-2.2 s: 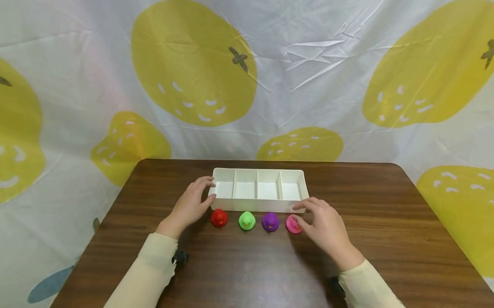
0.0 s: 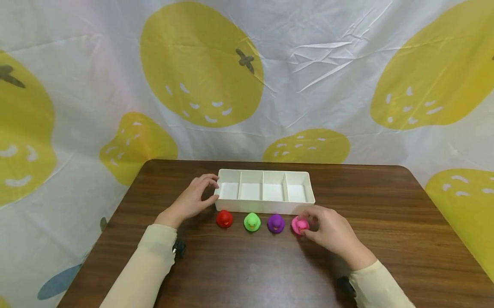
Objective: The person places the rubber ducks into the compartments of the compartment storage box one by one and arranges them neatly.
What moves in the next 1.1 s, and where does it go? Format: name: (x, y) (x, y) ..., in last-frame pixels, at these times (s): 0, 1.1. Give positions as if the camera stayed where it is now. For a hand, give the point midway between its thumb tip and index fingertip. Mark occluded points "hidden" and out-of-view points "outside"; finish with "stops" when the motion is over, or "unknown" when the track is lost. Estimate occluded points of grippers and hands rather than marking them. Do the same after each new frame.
pink rubber duck: (300, 225) (291, 214)
right hand: (300, 222) (290, 210)

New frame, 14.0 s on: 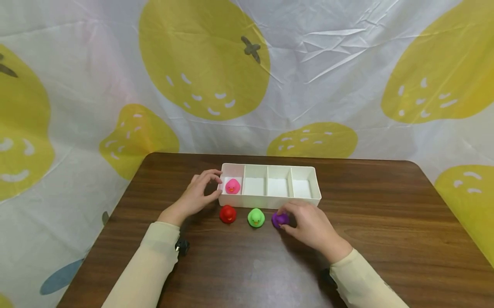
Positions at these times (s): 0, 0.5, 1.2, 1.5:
purple rubber duck: (280, 220) (278, 219) (278, 209) (278, 206)
right hand: (281, 216) (280, 215) (279, 208) (278, 204)

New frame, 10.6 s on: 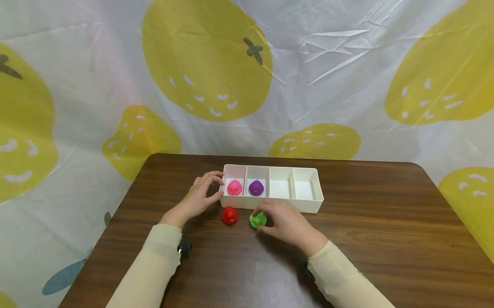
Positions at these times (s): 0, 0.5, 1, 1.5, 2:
green rubber duck: (258, 220) (258, 220) (259, 218) (258, 213) (263, 203)
right hand: (258, 219) (258, 218) (259, 216) (259, 211) (264, 203)

